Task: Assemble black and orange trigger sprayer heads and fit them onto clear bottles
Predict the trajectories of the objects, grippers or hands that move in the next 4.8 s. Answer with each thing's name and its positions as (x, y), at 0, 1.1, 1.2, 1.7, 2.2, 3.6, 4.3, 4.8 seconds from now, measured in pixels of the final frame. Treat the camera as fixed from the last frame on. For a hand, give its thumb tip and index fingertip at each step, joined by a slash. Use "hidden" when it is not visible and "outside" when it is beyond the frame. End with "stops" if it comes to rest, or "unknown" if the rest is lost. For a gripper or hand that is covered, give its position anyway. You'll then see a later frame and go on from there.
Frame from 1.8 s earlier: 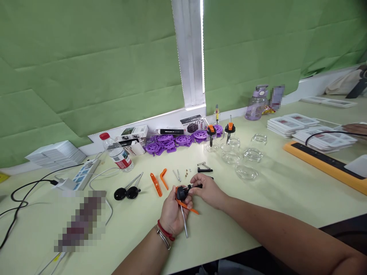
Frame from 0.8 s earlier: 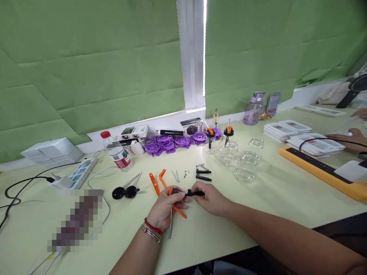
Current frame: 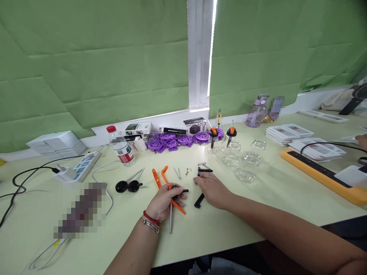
black sprayer cap with metal spout: (175, 189) (163, 194) stops
orange trigger lever: (178, 206) (160, 201) stops
black pump tube: (200, 201) (201, 185) (201, 184) (200, 183) (203, 184) (201, 182) (202, 187) (203, 188)
left hand: (184, 188)/(181, 189) (184, 189)/(184, 187) (188, 191)/(192, 187) (191, 189)/(198, 186) (189, 186)/(193, 190) (183, 185)/(189, 189) stops
right hand: (205, 186)/(197, 187) (208, 187)/(202, 185) (207, 185)/(202, 183) (207, 181)/(203, 185) (210, 180)/(207, 186) (208, 183)/(210, 188) (207, 182)/(210, 188) (207, 189)/(207, 190)

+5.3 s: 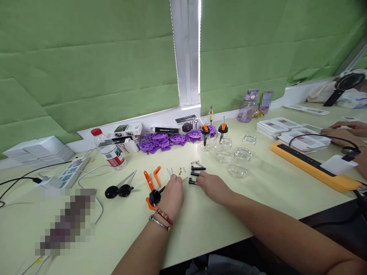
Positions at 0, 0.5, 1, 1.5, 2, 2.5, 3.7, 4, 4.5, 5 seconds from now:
small metal spring: (185, 180) (185, 179) (186, 181) (186, 179) (186, 179) (187, 179) hidden hidden (196, 162) (196, 163)
left hand: (176, 185)/(182, 188) (179, 184)/(182, 189) (179, 185)/(184, 190) (184, 181)/(187, 179) (185, 183)/(188, 183) (185, 184)/(189, 185) (185, 185)/(189, 185) (188, 186)/(193, 184) (192, 165)/(195, 162) (193, 164)/(195, 164)
right hand: (197, 182)/(201, 186) (198, 181)/(196, 179) (192, 182)/(188, 182) (203, 163)/(201, 163) (204, 163)/(201, 165) (202, 162)/(198, 162) (203, 161)/(199, 161) (203, 161)/(201, 161) (202, 161)/(200, 161) (200, 160)/(197, 162)

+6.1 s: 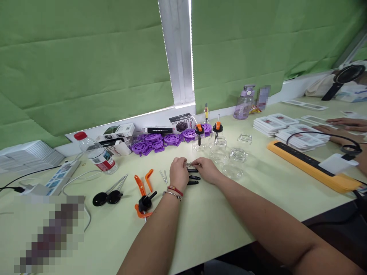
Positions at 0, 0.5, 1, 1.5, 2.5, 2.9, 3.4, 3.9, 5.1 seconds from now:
black sprayer cap with metal spout: (144, 204) (144, 204) (145, 204) (145, 204) (158, 205) (165, 214) (145, 215) (134, 198) (159, 178)
orange trigger lever: (140, 214) (140, 214) (147, 215) (155, 216) (152, 211) (168, 209) (147, 206) (128, 206) (140, 200)
thin metal piston rod: hidden hidden hidden hidden hidden (171, 199) (154, 195) (158, 186) hidden
left hand: (183, 164)/(188, 161) (183, 165)/(188, 163) (166, 164)/(170, 160) (149, 208)/(147, 204) (157, 211)/(157, 208) (158, 218)/(163, 213) (140, 220)/(147, 211) (136, 202)/(137, 194) (134, 197)/(137, 198)
right hand: (195, 165)/(191, 166) (193, 164)/(189, 158) (199, 164)/(199, 165) (191, 170)/(189, 169) (169, 208)/(167, 208) (166, 193)/(169, 196) (149, 186)/(154, 190) (159, 186)/(160, 189) (165, 180)/(169, 186)

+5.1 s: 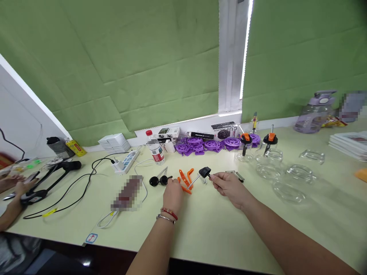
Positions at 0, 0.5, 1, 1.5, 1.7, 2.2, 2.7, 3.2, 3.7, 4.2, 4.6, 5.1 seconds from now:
black sprayer cap with metal spout: (205, 173) (173, 171) (161, 165) (163, 168) stops
black and orange sprayer head: (246, 139) (246, 139) (246, 139) (246, 139) (246, 139) (245, 135) (212, 152) (187, 171) (187, 170) (187, 170) (187, 169) (187, 166)
clear plastic bottle: (244, 153) (244, 153) (244, 153) (244, 153) (244, 153) (244, 155) (210, 172) (193, 195) (191, 199) (191, 199) (191, 198) (186, 191)
left hand: (179, 184)/(180, 186) (168, 179)/(169, 178) (157, 169)/(157, 170) (158, 172)/(159, 173) (160, 169)/(161, 170) (187, 178)/(189, 175) (209, 180)/(199, 161) (196, 189)/(195, 173) (191, 187)/(196, 176) (189, 186)/(196, 176) (190, 185)/(196, 176) (186, 174)/(190, 170)
right hand: (210, 175)/(212, 183) (205, 182)/(206, 191) (205, 185)/(204, 189) (205, 186)/(204, 190) (219, 166)/(217, 161) (239, 140)/(244, 129) (212, 151)/(213, 141) (211, 149)/(214, 162) (211, 158)/(210, 160) (211, 157)/(213, 165) (211, 161)/(212, 163) (212, 158)/(213, 164)

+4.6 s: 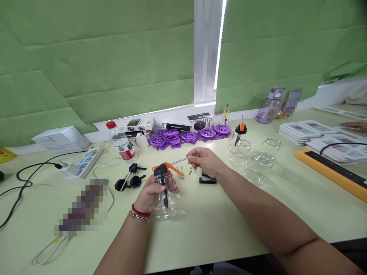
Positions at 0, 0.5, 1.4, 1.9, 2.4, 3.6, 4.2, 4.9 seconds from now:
black and orange sprayer head: (161, 170) (160, 166) (156, 166) (143, 166) hidden (165, 186) (157, 182) (158, 181)
clear plastic bottle: (166, 201) (160, 194) (159, 192) (166, 181) (186, 185) (190, 194) (194, 193) (286, 179)
small brass nozzle tip: (188, 157) (189, 157) (190, 172) hidden hidden (189, 173) stops
left hand: (165, 189)/(171, 176) (159, 176)/(165, 169) (155, 172)/(163, 171) (153, 173)/(154, 164) unknown
right hand: (187, 157)/(189, 158) (188, 153)/(190, 159) (196, 174)/(192, 176) (179, 168)/(179, 180) (189, 182)/(188, 178) (197, 217)/(187, 219) (210, 209)/(201, 196) (275, 189)/(300, 181)

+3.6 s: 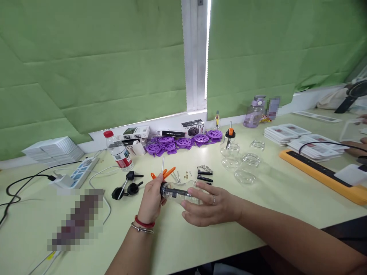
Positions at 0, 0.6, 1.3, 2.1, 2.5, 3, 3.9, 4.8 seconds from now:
black and orange sprayer head: (163, 189) (156, 185) (157, 185) (158, 185) (159, 186) (166, 190) (184, 193) (181, 192)
clear plastic bottle: (187, 196) (191, 193) (272, 177) (250, 169) stops
left hand: (162, 174)/(167, 187) (152, 175)/(159, 182) (151, 174)/(158, 180) (154, 173)/(160, 182) (155, 174)/(160, 183) (160, 180)/(159, 167) (181, 182)/(185, 185) (190, 185)/(183, 191)
right hand: (195, 217)/(185, 219) (206, 207)/(197, 196) (264, 187)/(285, 178) (240, 194)/(237, 183) (222, 188)/(218, 183) (187, 192)/(186, 197) (194, 191)/(193, 188) (194, 191)/(192, 189)

